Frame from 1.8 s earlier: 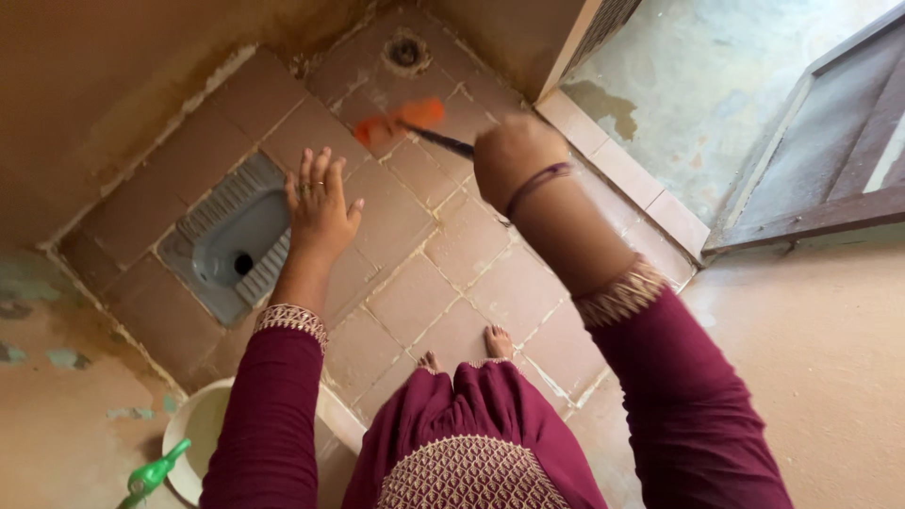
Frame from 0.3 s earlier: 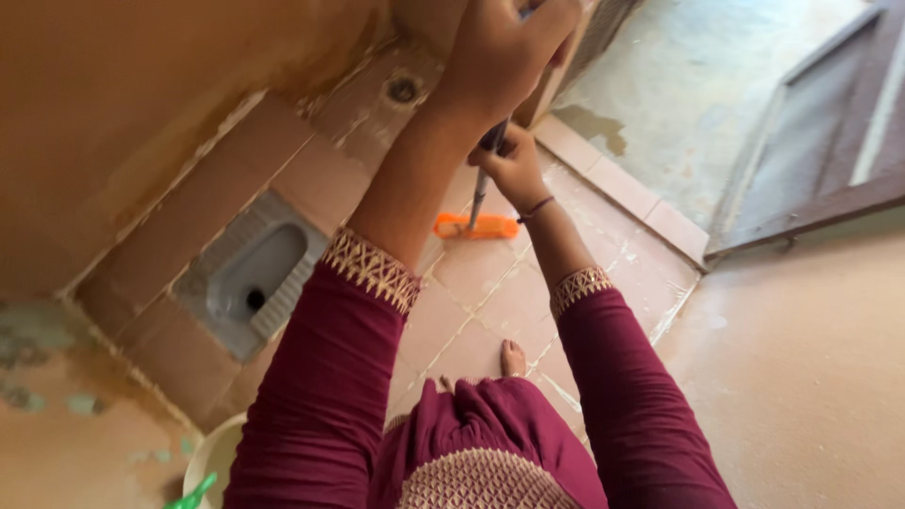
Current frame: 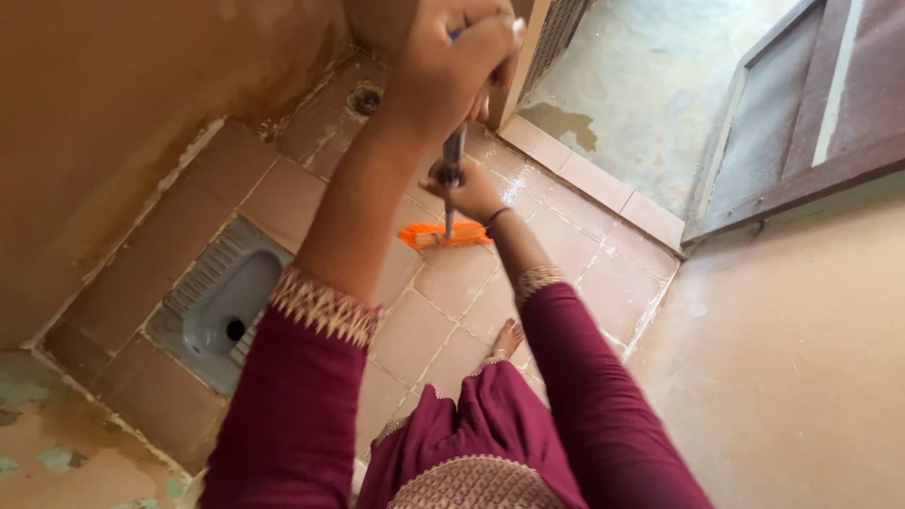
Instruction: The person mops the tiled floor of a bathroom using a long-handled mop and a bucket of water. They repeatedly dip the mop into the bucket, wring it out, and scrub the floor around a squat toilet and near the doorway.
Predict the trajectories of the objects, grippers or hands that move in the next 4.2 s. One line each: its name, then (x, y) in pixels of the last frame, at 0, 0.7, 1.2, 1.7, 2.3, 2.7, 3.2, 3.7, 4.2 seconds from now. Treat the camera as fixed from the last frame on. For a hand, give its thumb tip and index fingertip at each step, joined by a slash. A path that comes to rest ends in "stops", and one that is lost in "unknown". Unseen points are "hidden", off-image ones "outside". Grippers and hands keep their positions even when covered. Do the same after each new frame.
long-handled mop with orange brush head: (451, 167) (512, 78) (511, 72) (624, 110) (582, 167) (502, 71) (622, 187) (774, 125) (674, 9)
left hand: (517, 25)/(500, 73) (658, 11)/(634, 26) outside outside outside outside/(813, 11) outside/(853, 56) (848, 59)/(849, 75) outside
right hand: (424, 188)/(433, 185) (475, 111)/(484, 94) (524, 96)/(533, 76) (651, 152)/(673, 136) (595, 147)/(617, 133) (567, 113)/(571, 126) (651, 175)/(679, 174) (715, 169)/(734, 170) (602, 69)/(608, 87)

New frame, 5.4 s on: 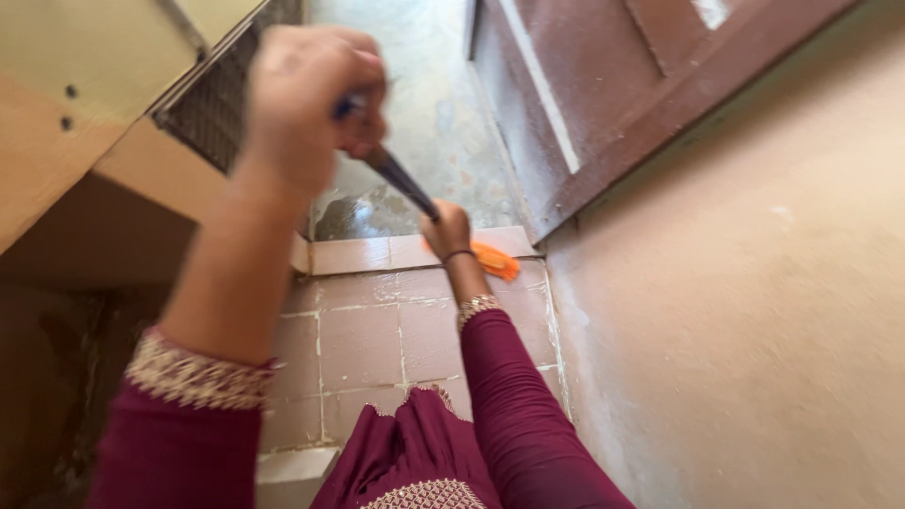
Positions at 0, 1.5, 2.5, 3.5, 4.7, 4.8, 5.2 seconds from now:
long-handled mop with orange brush head: (417, 198) (605, 301) (611, 384) (525, 291) (609, 449) (615, 463) outside
left hand: (358, 62)/(362, 108) (618, 333)/(585, 336) (751, 343)/(713, 361) (641, 224)/(610, 228) (687, 433)/(654, 423) (701, 464)/(671, 462) outside
right hand: (426, 210)/(427, 213) (537, 284)/(544, 290) (583, 357)/(580, 374) (563, 255)/(577, 257) (594, 427)/(590, 433) (601, 435)/(598, 440) (608, 487)/(591, 491)

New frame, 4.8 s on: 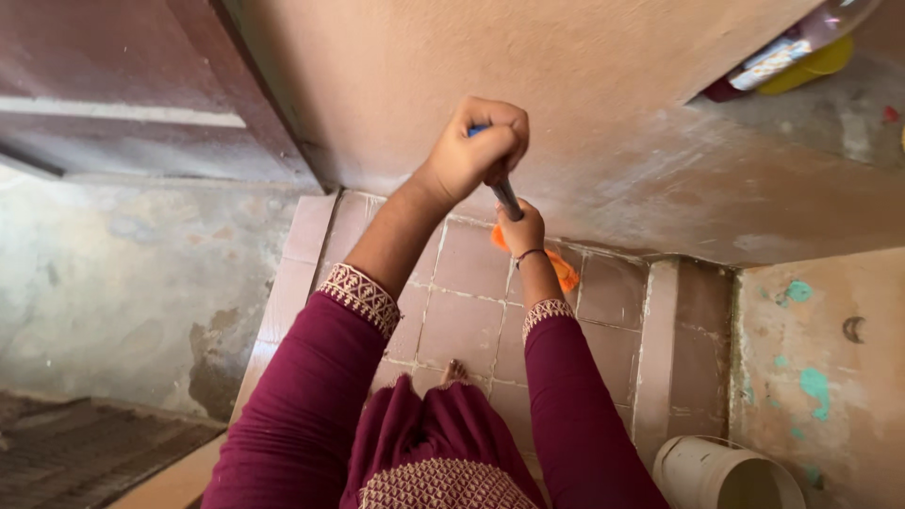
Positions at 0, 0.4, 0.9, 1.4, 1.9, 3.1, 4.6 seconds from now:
long-handled mop with orange brush head: (511, 206) (549, 219) (717, 282) (730, 290) (817, 232) (582, 231) (609, 252)
left hand: (507, 141)/(500, 165) (576, 149)/(565, 177) (707, 238)/(719, 255) (753, 288)/(727, 299) outside (514, 166)/(502, 192) (564, 176)/(545, 201)
right hand: (498, 206)/(502, 210) (532, 219)/(531, 234) (695, 264)/(701, 282) (694, 275)/(697, 289) (732, 244)/(749, 237) (568, 253)/(569, 257) (584, 260)/(588, 272)

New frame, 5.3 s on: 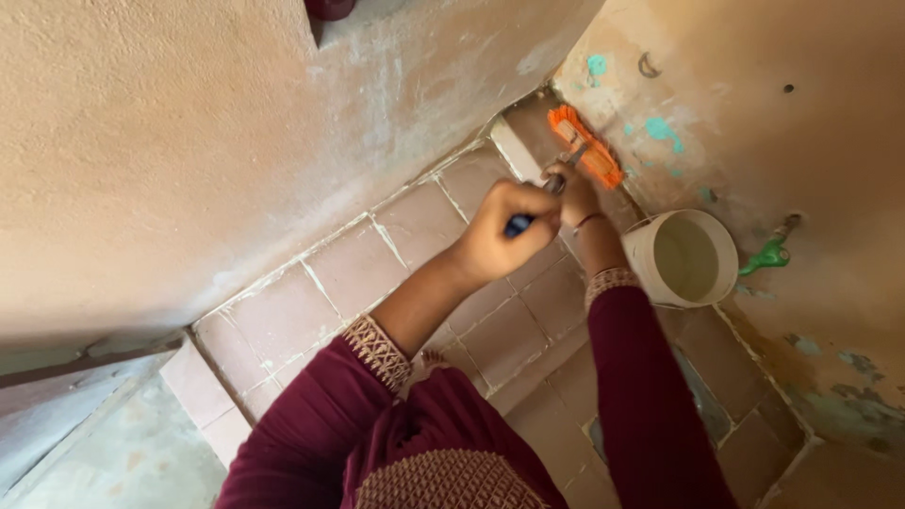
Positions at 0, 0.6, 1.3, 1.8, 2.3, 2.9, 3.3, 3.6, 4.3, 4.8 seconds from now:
long-handled mop with orange brush head: (554, 184) (597, 136) (608, 113) (572, 123) (527, 228) (487, 227) (486, 142) (535, 122) (529, 191) (502, 121)
left hand: (561, 218)/(543, 229) (644, 128)/(619, 149) (728, 162)/(696, 178) (732, 148)/(704, 173) (679, 85)/(633, 127) (575, 116)/(559, 143) (588, 149)/(573, 162) (570, 108)/(568, 117) (606, 40)/(611, 94) (663, 94)/(626, 138)
right hand: (544, 187)/(549, 173) (634, 95)/(623, 104) (701, 157)/(681, 177) (653, 128)/(629, 118) (509, 156)/(505, 155) (478, 171)/(488, 175) (509, 136)/(502, 127) (506, 128)/(500, 114) (565, 90)/(536, 106) (577, 104)/(542, 113)

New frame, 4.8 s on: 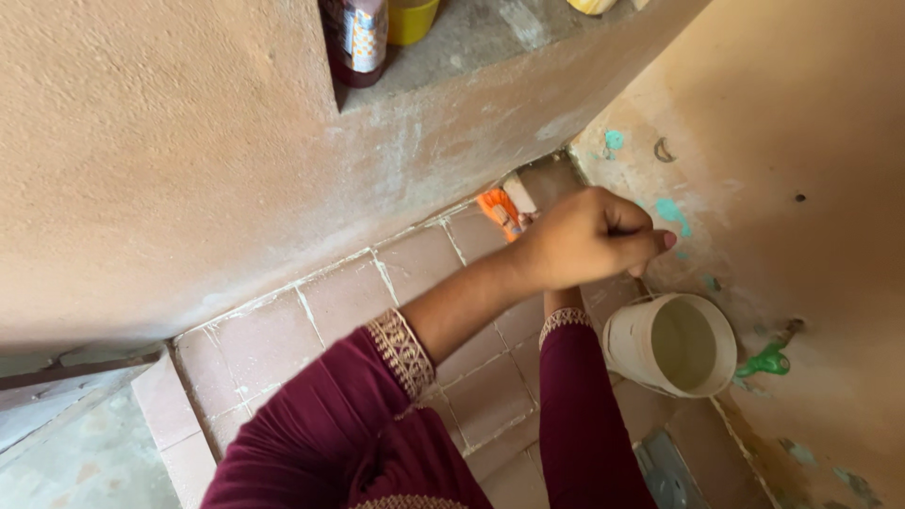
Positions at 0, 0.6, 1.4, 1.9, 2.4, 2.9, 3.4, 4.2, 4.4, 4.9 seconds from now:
long-handled mop with orange brush head: (506, 216) (520, 208) (525, 247) (497, 260) (455, 279) (274, 508) outside (162, 425) (345, 398) (466, 257)
left hand: (670, 235)/(628, 267) (569, 91)/(563, 137) (568, 147)/(549, 197) (587, 180)/(549, 223) (584, 295)/(547, 318) (307, 505)/outside (8, 508)/outside (364, 332)/(363, 341) (454, 271)/(443, 299) (553, 302)/(543, 311)
right hand: (584, 203)/(548, 207) (506, 208)/(514, 213) (515, 252)/(522, 257) (535, 186)/(518, 191) (577, 259)/(550, 281) (289, 331)/(298, 316) (199, 374)/(221, 326) (296, 293)/(314, 260) (351, 259)/(368, 231) (505, 230)/(512, 216)

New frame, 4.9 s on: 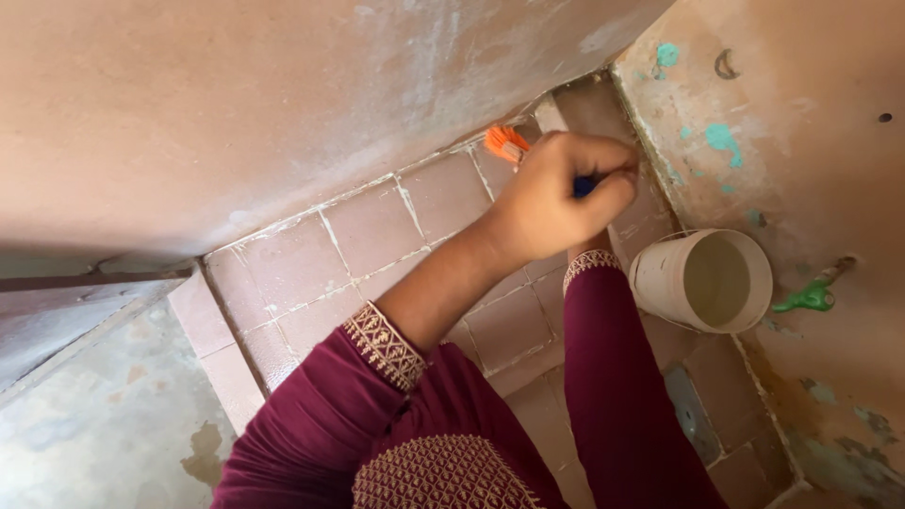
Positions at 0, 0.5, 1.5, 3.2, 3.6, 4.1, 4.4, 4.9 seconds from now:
long-handled mop with orange brush head: (512, 147) (517, 122) (435, 243) (651, 206) (700, 243) (714, 265) (696, 275) (708, 386)
left hand: (621, 177)/(606, 191) (680, 66)/(652, 95) outside/(816, 40) unknown
right hand: (552, 127)/(559, 115) (556, 108)/(563, 102) (510, 146)/(522, 154) (623, 199)/(623, 215) (640, 240)/(635, 254) (702, 275)/(686, 287) (687, 323)/(664, 334) (654, 363)/(626, 363)

